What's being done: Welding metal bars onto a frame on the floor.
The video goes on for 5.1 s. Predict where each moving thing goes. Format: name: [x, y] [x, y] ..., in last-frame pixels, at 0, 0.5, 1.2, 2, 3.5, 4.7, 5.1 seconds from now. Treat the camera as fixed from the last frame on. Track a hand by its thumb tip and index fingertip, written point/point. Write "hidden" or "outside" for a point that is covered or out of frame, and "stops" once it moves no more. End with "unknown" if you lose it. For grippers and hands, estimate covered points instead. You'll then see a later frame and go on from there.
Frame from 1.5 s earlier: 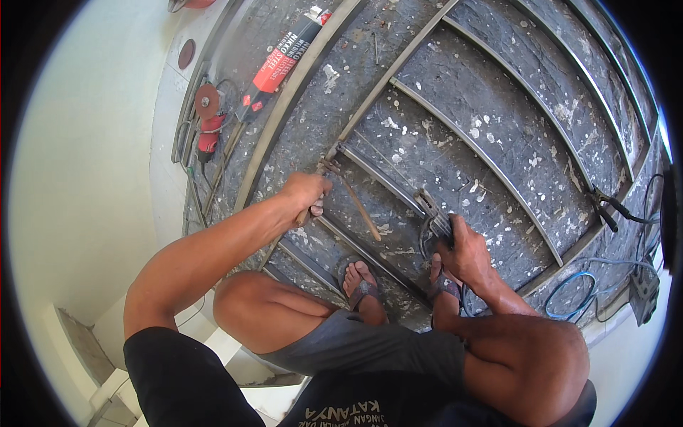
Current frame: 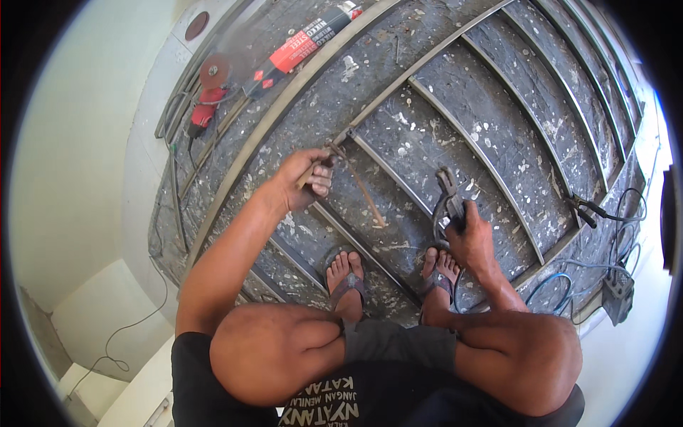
rusty L-shaped metal hand tool: [337, 153] [251, 136] [228, 93] [516, 228] [526, 230] [507, 255] [487, 246]
black welding electrode holder with rod: [450, 202] [461, 213] [588, 340] [516, 383] [523, 404] [491, 358] [489, 358]
left hand: [329, 155]/[330, 163] [236, 164]/[250, 181] [243, 115]/[237, 106] [478, 237]/[460, 223] [502, 234]/[490, 211] [507, 252]/[504, 243] [493, 237]/[488, 227]
right hand: [453, 225]/[461, 203] [457, 238]/[467, 218] [567, 345]/[581, 343] [501, 390]/[511, 392] [511, 403]/[522, 402] [480, 364]/[488, 361] [478, 365]/[484, 361]

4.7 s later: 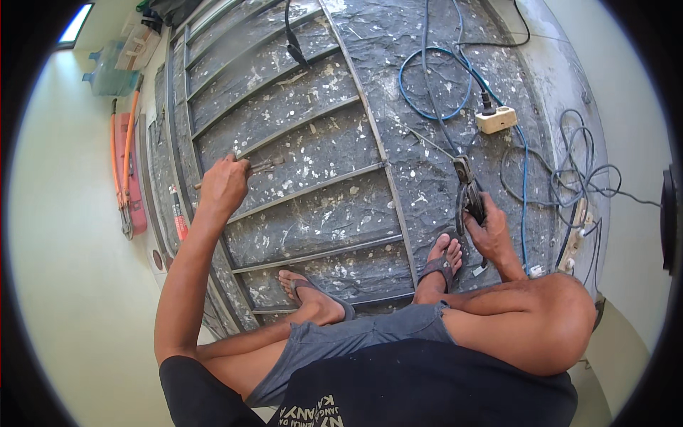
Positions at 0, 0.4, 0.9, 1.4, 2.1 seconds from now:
rusty L-shaped metal hand tool: [267, 164] [272, 177] [287, 167] [289, 161] [289, 161]
black welding electrode holder with rod: [468, 193] [471, 196] [459, 223] [460, 228] [455, 230]
left hand: [246, 171]/[243, 172] [252, 175]/[247, 177] [279, 160]/[280, 154] [310, 190]/[309, 189] [291, 241]/[290, 225]
right hand: [467, 213]/[474, 199] [470, 216]/[475, 205] [460, 241]/[465, 229] [459, 245]/[466, 233] [453, 246]/[461, 236]

